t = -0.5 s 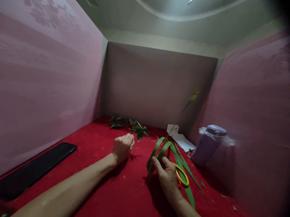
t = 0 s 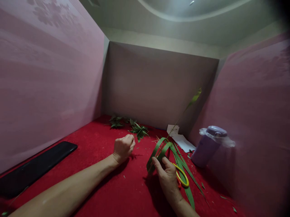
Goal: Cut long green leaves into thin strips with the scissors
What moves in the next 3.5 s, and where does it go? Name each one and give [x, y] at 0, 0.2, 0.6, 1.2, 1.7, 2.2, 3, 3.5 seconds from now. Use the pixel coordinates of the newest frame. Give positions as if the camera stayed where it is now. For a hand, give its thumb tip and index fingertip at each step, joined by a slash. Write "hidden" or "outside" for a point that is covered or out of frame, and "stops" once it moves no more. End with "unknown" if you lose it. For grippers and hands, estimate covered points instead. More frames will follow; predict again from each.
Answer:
left hand: [133, 140]/[132, 142] [133, 140]/[132, 142] [133, 140]/[132, 142] [136, 139]/[132, 140] [135, 141]/[133, 140] [136, 143]/[134, 141] [136, 145]/[134, 141] [136, 141]/[134, 142]

